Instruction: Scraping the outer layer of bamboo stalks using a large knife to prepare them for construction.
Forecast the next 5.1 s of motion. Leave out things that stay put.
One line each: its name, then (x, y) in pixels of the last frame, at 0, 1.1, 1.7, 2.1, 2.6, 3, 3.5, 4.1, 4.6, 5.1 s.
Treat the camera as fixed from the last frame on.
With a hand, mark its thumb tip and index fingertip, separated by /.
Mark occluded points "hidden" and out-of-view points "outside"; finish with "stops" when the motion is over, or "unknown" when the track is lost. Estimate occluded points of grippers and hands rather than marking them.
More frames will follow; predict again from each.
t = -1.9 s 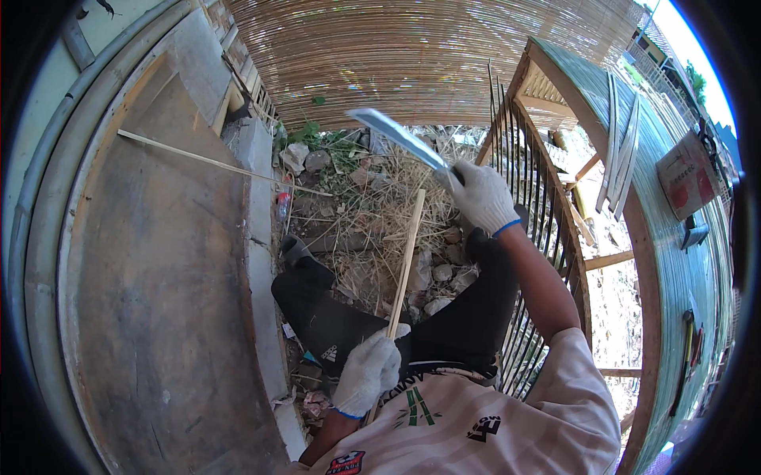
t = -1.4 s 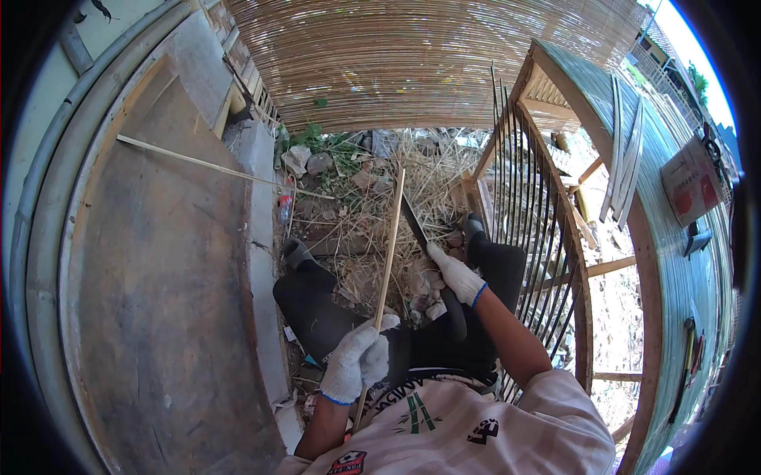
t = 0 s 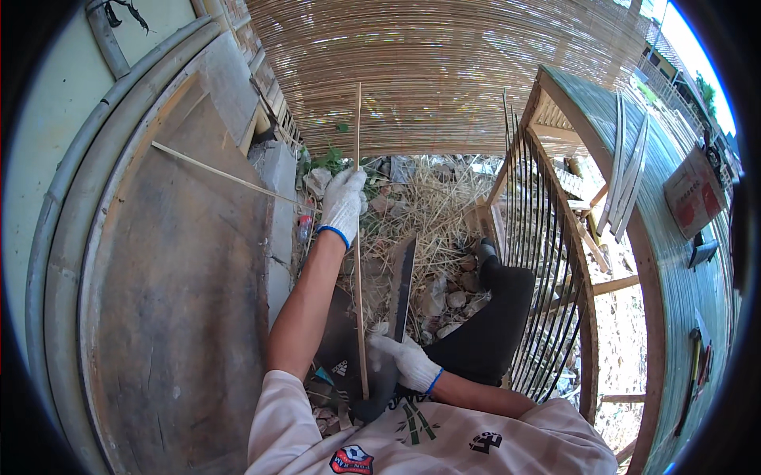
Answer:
large knife with black handle: (398, 315) (463, 232) (442, 308) (440, 310) (440, 311) (436, 313) (438, 312) (446, 312) (450, 269) (448, 175)
thin bamboo strip: (358, 237) (452, 184) (584, 124) (615, 170) (622, 172) (623, 166) hidden hidden hidden hidden
thin bamboo strip: (238, 180) (238, 180) (238, 180) (238, 180) (238, 180) (238, 180) (238, 180) (237, 155) (203, 92) (371, 258)
left hand: (361, 170)/(363, 167) (377, 327)/(383, 324) (579, 140)/(583, 147) (618, 165)/(611, 178) (623, 178)/(611, 175) (583, 161)/(574, 154) (234, 189)/(234, 199) (233, 145)/(239, 142) (215, 19)/(232, 2) (379, 250)/(384, 267)
right hand: (373, 336)/(370, 335) (455, 225)/(439, 236) (433, 309)/(421, 319) (426, 315)/(413, 327) (425, 315)/(414, 334) (429, 316)/(417, 331) (431, 315)/(426, 322) (442, 311)/(436, 317) (435, 291)/(430, 288) (419, 227)/(415, 213)

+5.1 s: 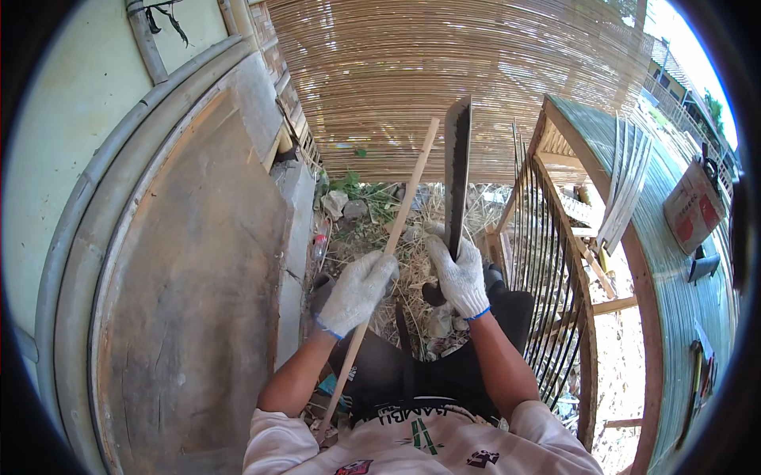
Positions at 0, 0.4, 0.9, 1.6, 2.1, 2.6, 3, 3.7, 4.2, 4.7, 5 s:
large knife with black handle: (457, 196) (435, 215) (363, 293) (370, 286) (435, 229) (402, 275) (375, 303) (440, 218) (367, 302) (390, 267) (428, 225)
thin bamboo strip: (383, 267) (389, 318) (382, 305) (387, 308) (395, 344) (394, 323) (394, 318) (398, 350) (388, 318) (394, 336) (394, 354)
left hand: (390, 260)/(394, 277) (379, 314)/(395, 324) (380, 320)/(385, 311) (387, 322)/(390, 322) (389, 359)/(399, 339) (387, 335)/(394, 323) (390, 323)/(387, 332) (378, 372)/(396, 372) (383, 331)/(391, 328) (387, 347)/(400, 341) (382, 370)/(396, 365)
right hand: (428, 241)/(425, 229) (411, 244)/(413, 258) (398, 316)/(397, 284) (402, 309)/(398, 283) (450, 260)/(451, 239) (428, 300)/(435, 272) (406, 323)/(398, 295) (450, 240)/(451, 228) (403, 323)/(396, 297) (418, 295)/(413, 270) (447, 253)/(447, 231)

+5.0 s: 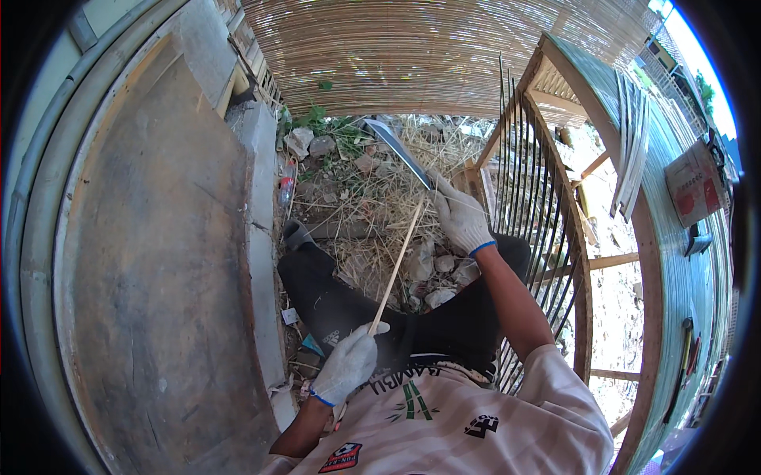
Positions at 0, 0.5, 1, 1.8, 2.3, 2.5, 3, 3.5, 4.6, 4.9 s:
large knife with black handle: (411, 165) (355, 248) (400, 188) (374, 218) (446, 165) (370, 234) (347, 259) (371, 198) (352, 241) (403, 160)
thin bamboo strip: (380, 311) (371, 277) (385, 288) (383, 278) (370, 300) (376, 272) (373, 278) (379, 288) (375, 273) (392, 297)
left hand: (371, 337)/(386, 328) (366, 295)/(370, 283) (377, 314)/(382, 300) (376, 298)/(383, 288) (362, 328)/(372, 314) (367, 297)/(380, 294) (370, 295)/(372, 303) (372, 316)/(385, 306) (369, 290)/(379, 274) (380, 329)/(392, 309)
right hand: (434, 197)/(433, 171) (398, 272)/(388, 241) (430, 225)/(426, 195) (414, 247)/(407, 217) (462, 198)/(468, 174) (409, 261)/(411, 221) (389, 282)/(380, 251) (408, 230)/(403, 201) (396, 265)/(387, 234) (437, 189)/(434, 165)

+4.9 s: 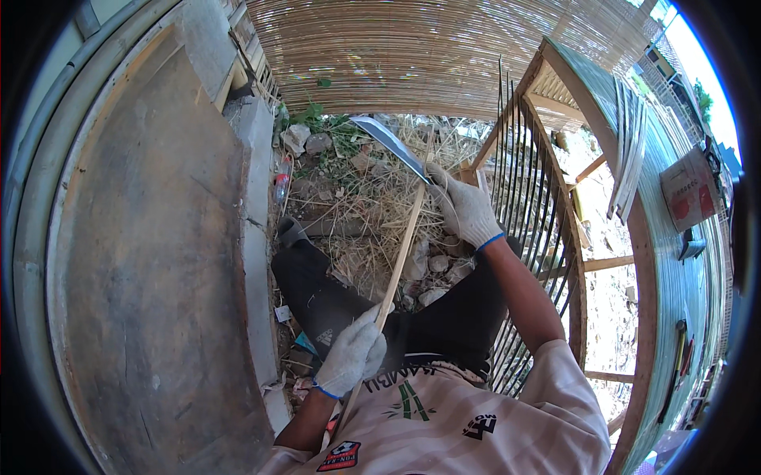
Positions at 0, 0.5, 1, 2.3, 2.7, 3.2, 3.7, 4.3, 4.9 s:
large knife with black handle: (404, 158) (364, 222) (351, 234) (364, 223) (381, 191) (435, 172) (348, 249) (377, 195) (405, 181)
thin bamboo strip: (390, 294) (369, 264) (374, 260) (383, 264) (384, 278) (378, 283) (378, 267) (387, 274) (390, 261)
left hand: (378, 327)/(389, 307) (360, 290)/(369, 272) (369, 278)/(375, 257) (373, 292)/(377, 269) (372, 310)/(378, 285) (371, 312)/(374, 287) (373, 280)/(384, 271) (376, 304)/(379, 282) (379, 307)/(381, 281)
right hand: (437, 188)/(434, 165) (405, 251)/(402, 215) (397, 259)/(388, 226) (405, 254)/(397, 220) (423, 223)/(417, 190) (456, 211)/(459, 184) (393, 277)/(384, 243) (424, 225)/(416, 192) (438, 222)/(442, 186)

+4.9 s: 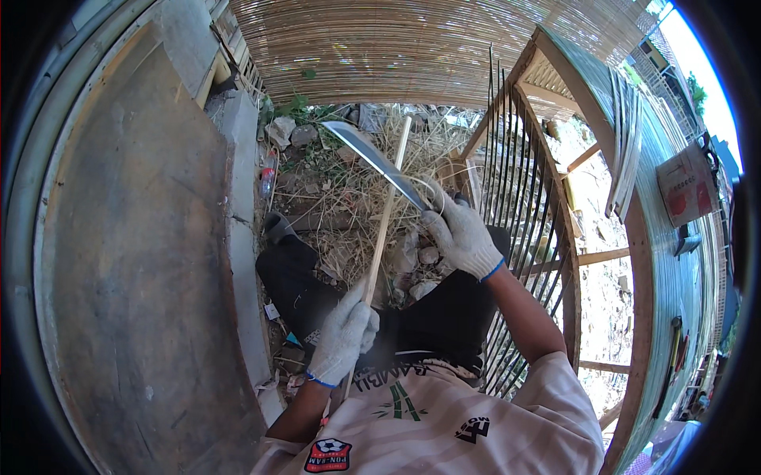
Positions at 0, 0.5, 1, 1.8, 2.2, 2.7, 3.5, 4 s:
large knife with black handle: (390, 175) (336, 254) (350, 219) (436, 132) (332, 264) (336, 241) (340, 252) (396, 150)
thin bamboo strip: (377, 259) (370, 252) (376, 258) (377, 301) (369, 252) (366, 265) (373, 258) (383, 278)
left hand: (367, 307)/(368, 279) (364, 291)/(372, 277) (366, 304)/(363, 276) (361, 348)/(364, 322) (361, 296)/(363, 272) (358, 307)/(355, 281) (365, 297)/(361, 266) (368, 326)/(365, 297)
right hand: (426, 217)/(429, 179) (385, 279)/(372, 243) (395, 248)/(386, 212) (453, 172)/(453, 149) (388, 285)/(372, 250) (390, 263)/(376, 231) (386, 272)/(374, 236) (426, 188)/(426, 156)

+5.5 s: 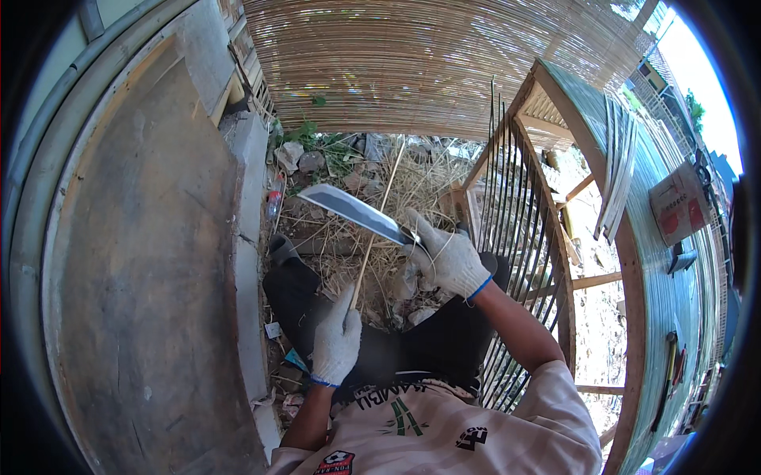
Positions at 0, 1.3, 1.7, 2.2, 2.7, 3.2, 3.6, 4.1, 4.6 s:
large knife with black handle: (373, 221) (351, 269) (381, 214) (430, 167) (352, 249) (388, 190) (426, 154) (352, 241) (385, 179)
thin bamboo strip: (360, 275) (376, 274) (380, 286) (363, 308) (375, 293) (364, 329) (352, 322) (376, 277) (378, 301)
left hand: (354, 312)/(349, 284) (368, 304)/(364, 277) (371, 319)/(368, 292) (350, 344)/(348, 321) (365, 332)/(368, 307) (352, 364)/(357, 337) (338, 369)/(343, 346) (365, 319)/(370, 294) (360, 353)/(365, 328)
right hand: (412, 249)/(417, 207) (395, 288)/(387, 254) (416, 246)/(411, 213) (449, 208)/(450, 184) (396, 283)/(385, 247) (424, 222)/(417, 192) (443, 195)/(442, 168) (397, 273)/(386, 237) (424, 213)/(420, 184)

